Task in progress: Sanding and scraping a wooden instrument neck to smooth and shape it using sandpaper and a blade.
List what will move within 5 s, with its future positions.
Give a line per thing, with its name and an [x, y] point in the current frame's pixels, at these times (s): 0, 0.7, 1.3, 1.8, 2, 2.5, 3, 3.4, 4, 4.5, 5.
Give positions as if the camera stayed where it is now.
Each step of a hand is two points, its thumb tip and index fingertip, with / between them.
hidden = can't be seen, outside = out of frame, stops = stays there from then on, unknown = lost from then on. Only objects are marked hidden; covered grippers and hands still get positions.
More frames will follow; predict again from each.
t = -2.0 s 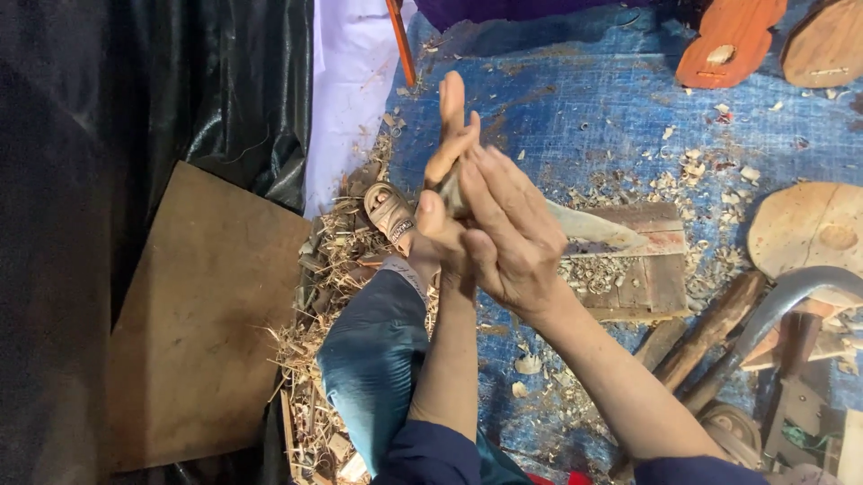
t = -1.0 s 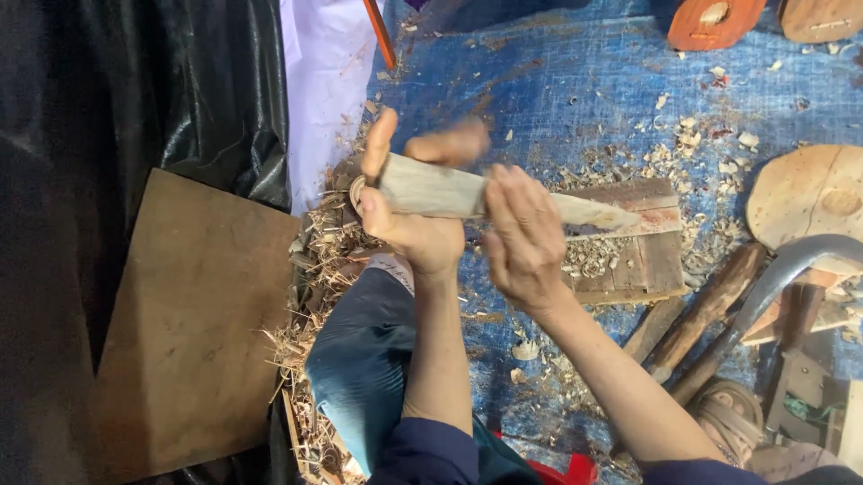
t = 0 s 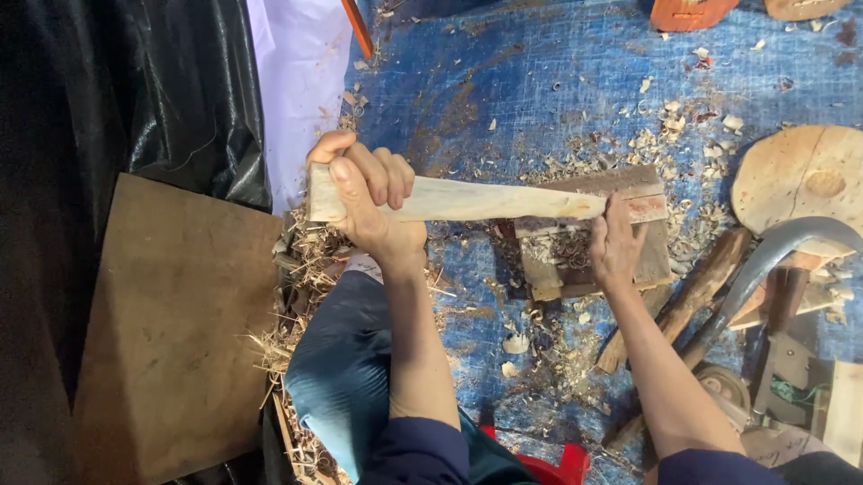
pale wooden instrument neck: [465, 201] [458, 200] [455, 201] [455, 200] [460, 206] [454, 203] [450, 205] [452, 205] [455, 203] [445, 202] [449, 198]
left hand: [333, 166]/[343, 138] [323, 162]/[328, 136] [327, 162]/[332, 139] [331, 163]/[333, 136] [338, 166]/[343, 142] [330, 164]/[333, 135] [328, 167]/[329, 138] [331, 167]/[333, 137] [321, 164]/[323, 136] [302, 169]/[307, 146] [303, 167]/[311, 162]
right hand: [597, 216]/[611, 190] [600, 209]/[613, 185] [579, 214]/[595, 188] [593, 208]/[607, 187] [584, 212]/[598, 196] [586, 206]/[598, 189] [602, 202]/[608, 187] [606, 204]/[613, 190] [565, 219]/[580, 193] [598, 202]/[600, 190] [585, 236]/[597, 195]

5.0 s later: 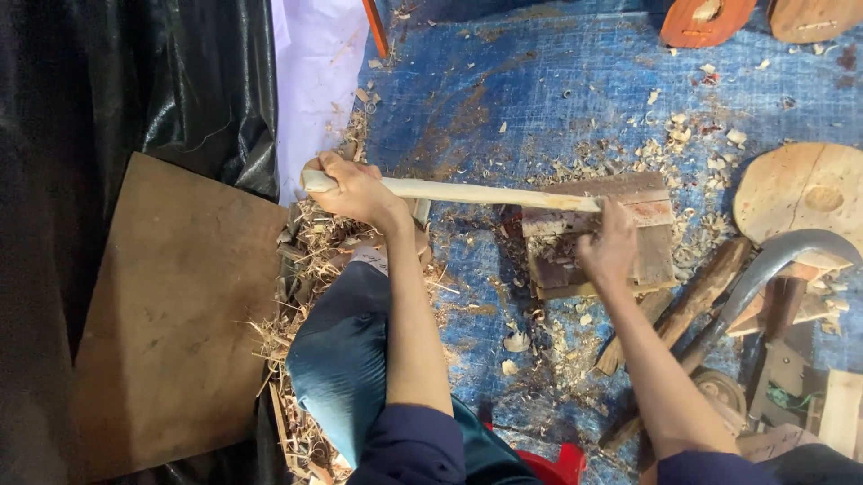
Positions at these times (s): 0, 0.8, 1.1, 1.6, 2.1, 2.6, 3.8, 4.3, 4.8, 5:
pale wooden instrument neck: [461, 193] [477, 200] [474, 206] [471, 215] [472, 219] [474, 210] [476, 206] [478, 206] [467, 205] [463, 205]
small piece of sandpaper: hidden hidden [546, 201] [519, 202] hidden hidden hidden hidden hidden hidden
left hand: [321, 156]/[330, 152] [359, 171]/[366, 157] [350, 188]/[358, 171] [338, 249]/[322, 174] [328, 242]/[363, 192] [341, 216]/[368, 187] [332, 179]/[369, 205] [330, 181]/[365, 209] [317, 184]/[313, 171] [316, 186]/[310, 172]
right hand: [587, 240]/[600, 201] [556, 224]/[541, 192] [557, 223]/[545, 186] [530, 230]/[516, 190] [511, 238]/[503, 193] [495, 240]/[490, 189] [557, 242]/[570, 191] [609, 235]/[625, 196] [591, 240]/[607, 199] [622, 227]/[621, 194]

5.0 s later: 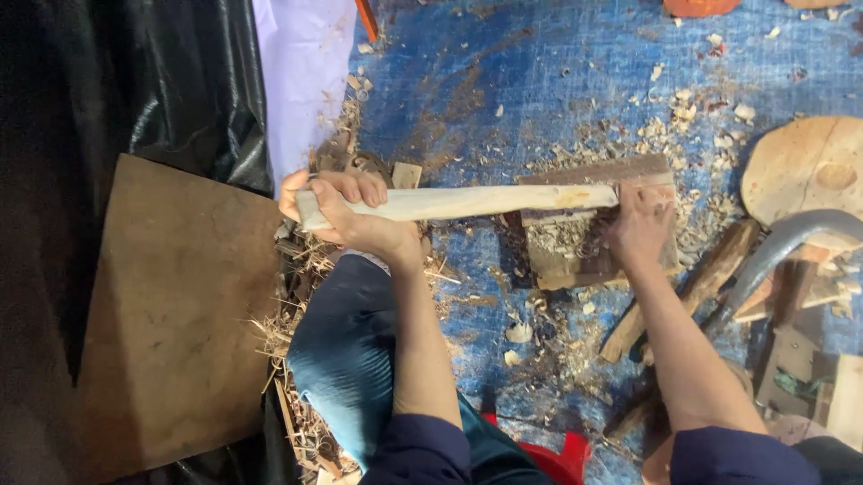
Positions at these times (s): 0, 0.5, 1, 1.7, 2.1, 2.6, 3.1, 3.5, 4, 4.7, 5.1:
pale wooden instrument neck: [457, 202] [460, 204] [474, 209] [542, 246] [533, 233] [531, 228] [563, 236] [541, 230] [518, 219] [486, 226] [495, 207]
small piece of sandpaper: hidden [587, 196] [549, 199] [421, 207] [409, 200] [412, 178] [417, 177] [425, 190] [453, 199] [543, 190] [456, 195]
left hand: [304, 186]/[298, 172] [306, 204]/[322, 165] [352, 206]/[386, 158] [404, 212]/[396, 117] [399, 209]/[387, 106] [394, 211]/[381, 107] [401, 213]/[405, 100] [386, 208]/[411, 97] [396, 214]/[405, 105] [355, 222]/[361, 123] [345, 213]/[386, 178]
right hand: [623, 218]/[622, 184] [597, 221]/[590, 188] [517, 225]/[497, 180] [453, 274]/[439, 191] [416, 264]/[406, 180] [421, 297]/[421, 201] [435, 208]/[415, 174] [435, 223]/[420, 191] [447, 232]/[441, 183] [544, 207]/[538, 178] [459, 229]/[444, 185]

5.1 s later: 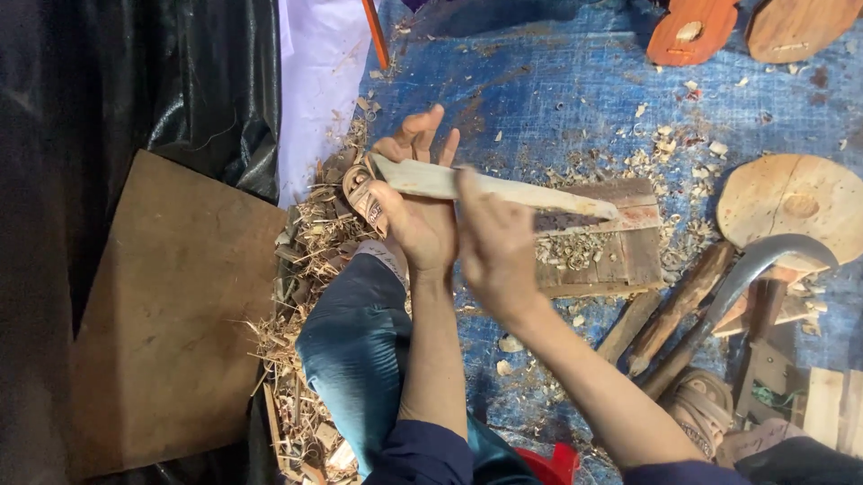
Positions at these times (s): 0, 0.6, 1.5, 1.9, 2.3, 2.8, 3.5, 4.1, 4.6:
pale wooden instrument neck: [499, 190] [500, 193] [479, 198] [477, 201] [478, 199] [474, 201] [476, 200] [480, 205] [475, 208]
small piece of sandpaper: [464, 178] [448, 186] [558, 207] [565, 210] [568, 208] [589, 209] [602, 209] [613, 208] [610, 212]
left hand: [365, 189]/[402, 163] [383, 209]/[416, 173] [430, 170]/[434, 177] [422, 171]/[442, 202] [426, 170]/[449, 201] [421, 174]/[444, 204] [426, 173]/[446, 203] [419, 186]/[446, 200] [419, 187]/[439, 195]
right hand: [465, 210]/[454, 168] [442, 226]/[435, 171] [557, 227]/[556, 194] [569, 225]/[564, 199] [572, 224]/[567, 200] [587, 226]/[586, 202] [614, 220]/[603, 204] [614, 210]/[602, 198] [613, 221]/[603, 210]

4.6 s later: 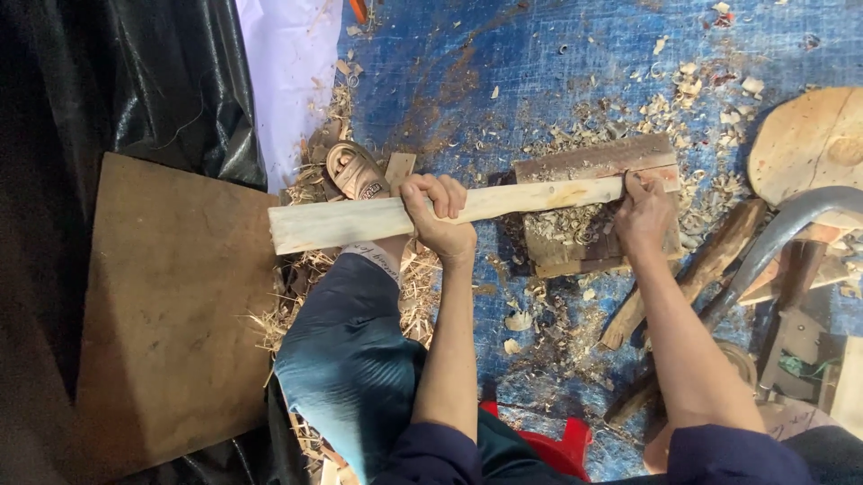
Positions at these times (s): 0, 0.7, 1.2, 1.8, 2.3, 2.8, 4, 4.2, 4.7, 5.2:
pale wooden instrument neck: [469, 205] [469, 206] [466, 206] [466, 209] [466, 208] [469, 209] [458, 214] stops
small piece of sandpaper: [628, 181] [630, 183] [628, 188] [630, 185] [625, 186] [616, 191] [638, 190] [641, 194] [643, 193] [625, 179]
left hand: [403, 185]/[426, 192] [403, 185]/[429, 192] [402, 187]/[426, 193] [398, 190]/[427, 198] [398, 190]/[426, 195] [403, 186]/[435, 204] [432, 181]/[455, 199] [428, 183]/[453, 201] [429, 184]/[450, 196] [429, 184]/[448, 196]
right hand: [631, 190]/[621, 178] [635, 194]/[625, 178] [629, 201]/[621, 183] [633, 195]/[627, 182] [629, 199]/[622, 184] [622, 205]/[613, 188] [632, 199]/[636, 190] [638, 198]/[642, 188] [643, 205]/[648, 187] [631, 199]/[625, 174]

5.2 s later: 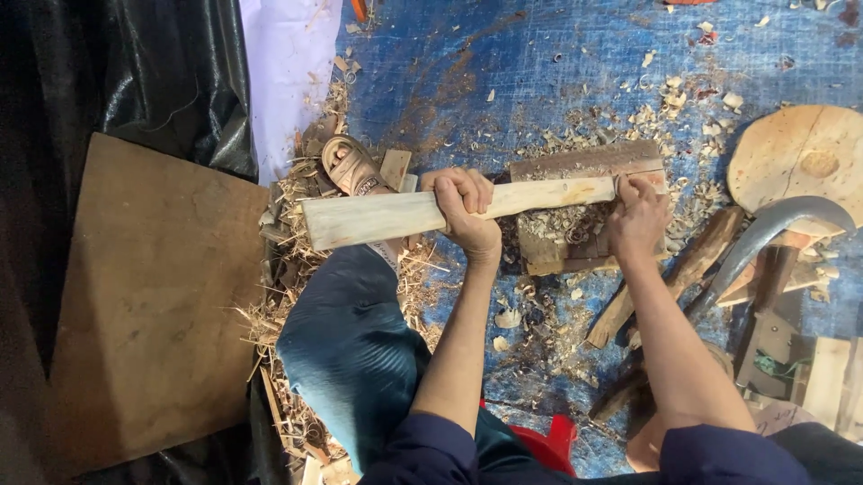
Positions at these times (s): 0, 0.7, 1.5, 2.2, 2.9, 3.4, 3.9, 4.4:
pale wooden instrument neck: [461, 206] [462, 209] [460, 212] [473, 212] [478, 211] [481, 210] [477, 206] [473, 208]
small piece of sandpaper: [619, 185] [617, 191] [616, 189] [619, 188] [570, 191] [606, 186] [606, 187] [620, 187]
left hand: [439, 175]/[457, 187] [432, 180]/[456, 193] [447, 182]/[471, 200] [466, 188]/[492, 212] [462, 190]/[497, 213] [466, 185]/[498, 211] [458, 181]/[489, 206] [455, 184]/[486, 203]
right hand: [623, 204]/[619, 179] [615, 213]/[613, 188] [615, 204]/[615, 189] [622, 203]/[613, 180] [570, 209]/[562, 179] [606, 203]/[599, 178] [600, 207]/[600, 178] [615, 205]/[619, 179]

